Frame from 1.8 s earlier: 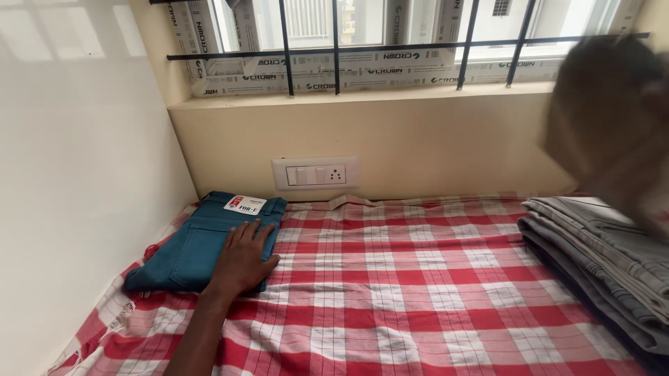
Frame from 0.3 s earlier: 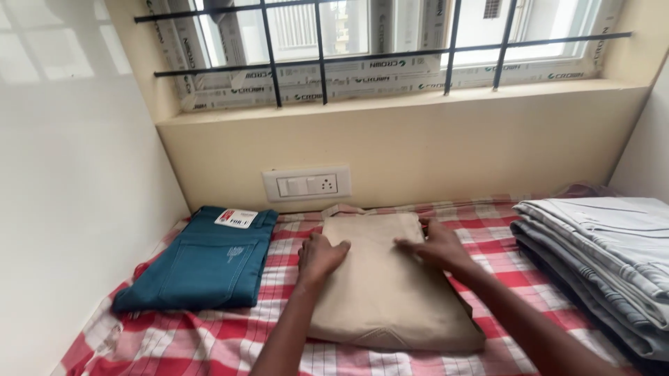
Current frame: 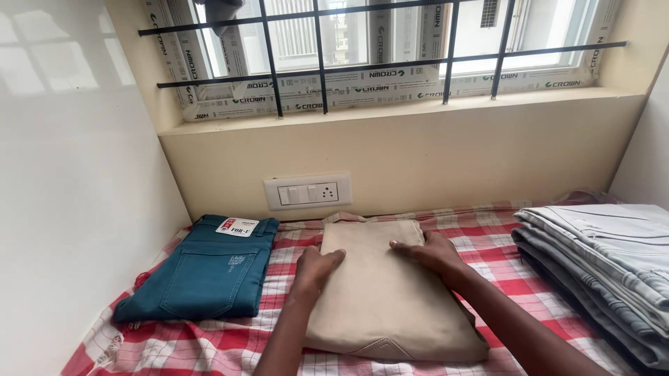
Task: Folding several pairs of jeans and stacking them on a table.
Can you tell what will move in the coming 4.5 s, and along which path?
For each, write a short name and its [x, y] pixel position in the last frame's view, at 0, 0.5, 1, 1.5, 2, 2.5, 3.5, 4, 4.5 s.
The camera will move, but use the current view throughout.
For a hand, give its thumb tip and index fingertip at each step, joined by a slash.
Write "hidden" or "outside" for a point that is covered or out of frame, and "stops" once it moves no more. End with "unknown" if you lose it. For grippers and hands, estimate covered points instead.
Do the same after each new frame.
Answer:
beige jeans: [383, 288] [383, 284] [355, 280] [329, 286] [341, 279] [338, 233] [356, 271] [358, 278] [322, 268]
left hand: [344, 252]/[337, 258] [337, 246]/[321, 242] [383, 209]/[357, 193] [394, 252]/[386, 256] [354, 202]/[336, 203] [197, 207]/[180, 208] [476, 290]/[450, 261] [292, 162]/[287, 150] [110, 178]/[86, 182]
right hand: [391, 246]/[411, 239] [393, 228]/[398, 231] [415, 254]/[401, 269] [417, 259]/[404, 267] [378, 235]/[372, 249] [480, 218]/[482, 207] [470, 254]/[483, 238] [462, 255]/[494, 250] [466, 199]/[475, 207]

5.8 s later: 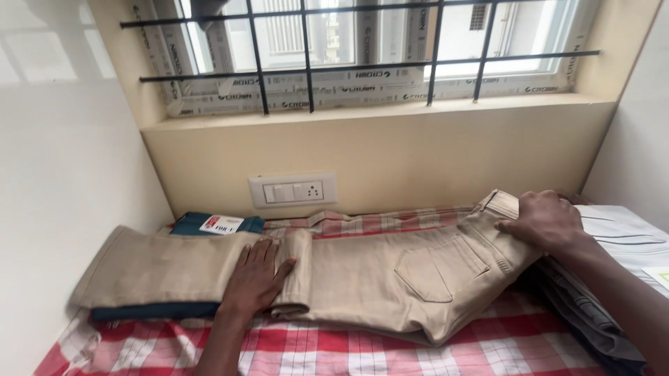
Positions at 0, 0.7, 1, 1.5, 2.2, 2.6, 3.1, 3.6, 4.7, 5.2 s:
beige jeans: [340, 277] [371, 263] [361, 263] [361, 263] [343, 266] [339, 264] [343, 268] [351, 264] [367, 274] [367, 274]
left hand: [293, 260]/[274, 240] [290, 264]/[275, 242] [342, 253]/[337, 234] [321, 299]/[310, 253] [229, 275]/[250, 257] [150, 277]/[102, 278] [139, 275]/[90, 299] [134, 265]/[102, 267] [230, 243]/[232, 224] [273, 269]/[263, 240]
right hand: [495, 227]/[525, 220] [590, 196]/[622, 187] [456, 212]/[460, 195] [368, 279]/[370, 251] [375, 274]/[380, 248] [375, 272]/[381, 246] [376, 273]/[381, 248] [376, 273]/[381, 247] [360, 269]/[366, 243] [317, 277]/[330, 249]

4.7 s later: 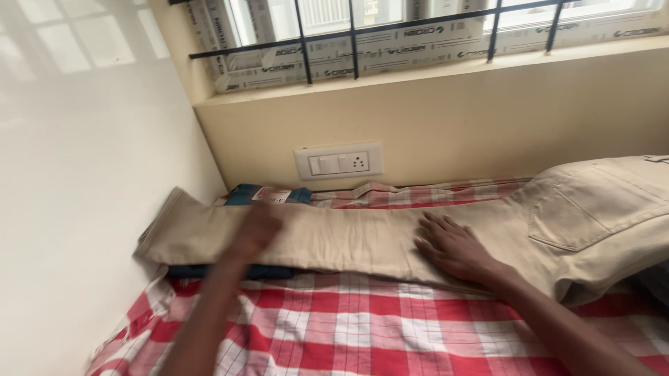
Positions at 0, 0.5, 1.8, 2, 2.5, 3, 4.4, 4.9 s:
left hand: [284, 216]/[285, 198] [325, 243]/[315, 215] [361, 246]/[351, 223] [360, 250]/[349, 225] [368, 251]/[355, 227] [469, 263]/[449, 233] [300, 261]/[303, 234] [304, 281]/[291, 250]
right hand: [414, 246]/[420, 220] [370, 252]/[382, 225] [462, 238]/[470, 209] [527, 246]/[531, 208] outside/[653, 180] [509, 291]/[500, 251] [401, 252]/[405, 224] [423, 248]/[435, 223]

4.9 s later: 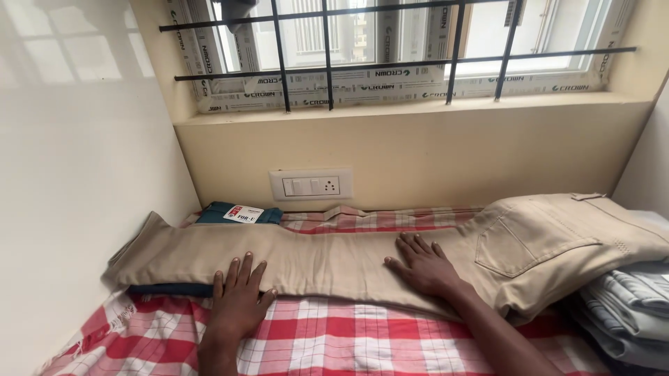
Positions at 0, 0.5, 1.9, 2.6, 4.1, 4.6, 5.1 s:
beige jeans: [366, 266] [366, 266] [366, 266] [293, 212] [320, 234] [373, 255] [432, 274]
left hand: [273, 292]/[262, 261] [264, 299]/[256, 271] [185, 263]/[176, 243] [160, 261]/[123, 245] [168, 255]/[137, 244] [288, 247]/[294, 223] [274, 289]/[293, 265]
right hand: [387, 260]/[400, 237] [332, 274]/[340, 257] [320, 262]/[335, 237] [346, 254]/[356, 228] [184, 234]/[188, 236] [346, 206]/[343, 208] [415, 259]/[415, 254]

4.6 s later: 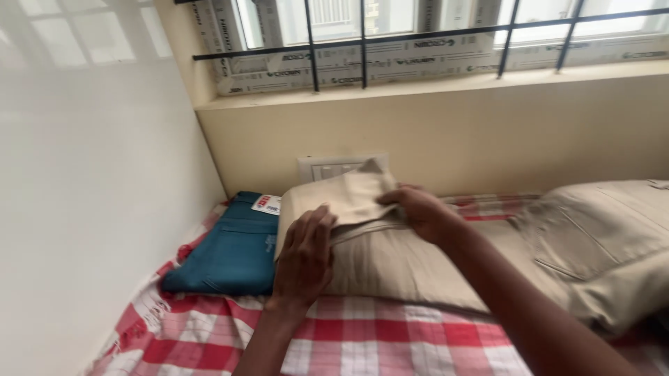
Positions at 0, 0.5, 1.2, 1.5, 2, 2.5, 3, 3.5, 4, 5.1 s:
beige jeans: [429, 256] [492, 273] [500, 273] [500, 273] [500, 273] [500, 273] [500, 273] [500, 273] [500, 273] [454, 258]
left hand: [325, 244]/[331, 218] [308, 288]/[328, 262] [366, 249]/[360, 230] [367, 260]/[358, 241] [367, 263]/[358, 241] [366, 268]/[353, 247] [363, 271]/[357, 248] [364, 268]/[358, 246] [365, 272]/[370, 253] [262, 222]/[229, 209]
right hand: [383, 196]/[380, 199] [461, 254]/[459, 247] [366, 241]/[373, 225] [400, 264]/[413, 236] [401, 261]/[409, 230] [399, 271]/[413, 243] [367, 272]/[375, 246] [414, 266]/[431, 238] [391, 270]/[401, 243] [408, 249]/[413, 221]

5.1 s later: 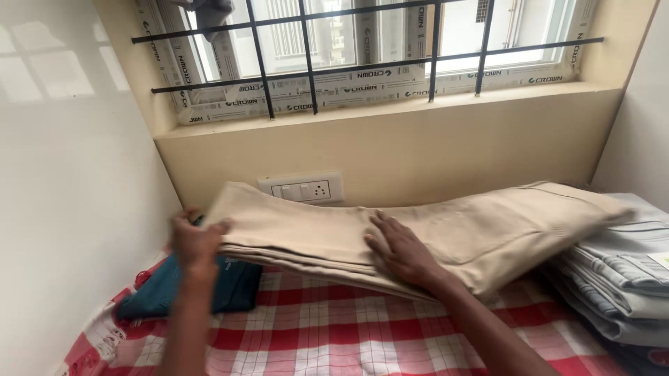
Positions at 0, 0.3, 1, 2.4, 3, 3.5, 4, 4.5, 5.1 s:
beige jeans: [402, 242] [352, 266] [380, 253] [435, 246] [378, 258] [382, 263] [382, 263] [373, 266] [382, 175]
left hand: [231, 224]/[198, 212] [191, 250]/[161, 244] [293, 170]/[286, 173] [382, 237]/[368, 233] [311, 235]/[289, 212] [351, 260]/[344, 233] [350, 252]/[337, 232] [448, 298]/[428, 247] [380, 156]/[369, 136]
right hand: [368, 241]/[373, 217] [344, 271]/[352, 246] [423, 186]/[401, 192] [480, 222]/[506, 185] [435, 233]/[452, 197] [356, 259]/[346, 241] [387, 238]/[390, 217] [454, 224]/[448, 219] [436, 203]/[456, 168]

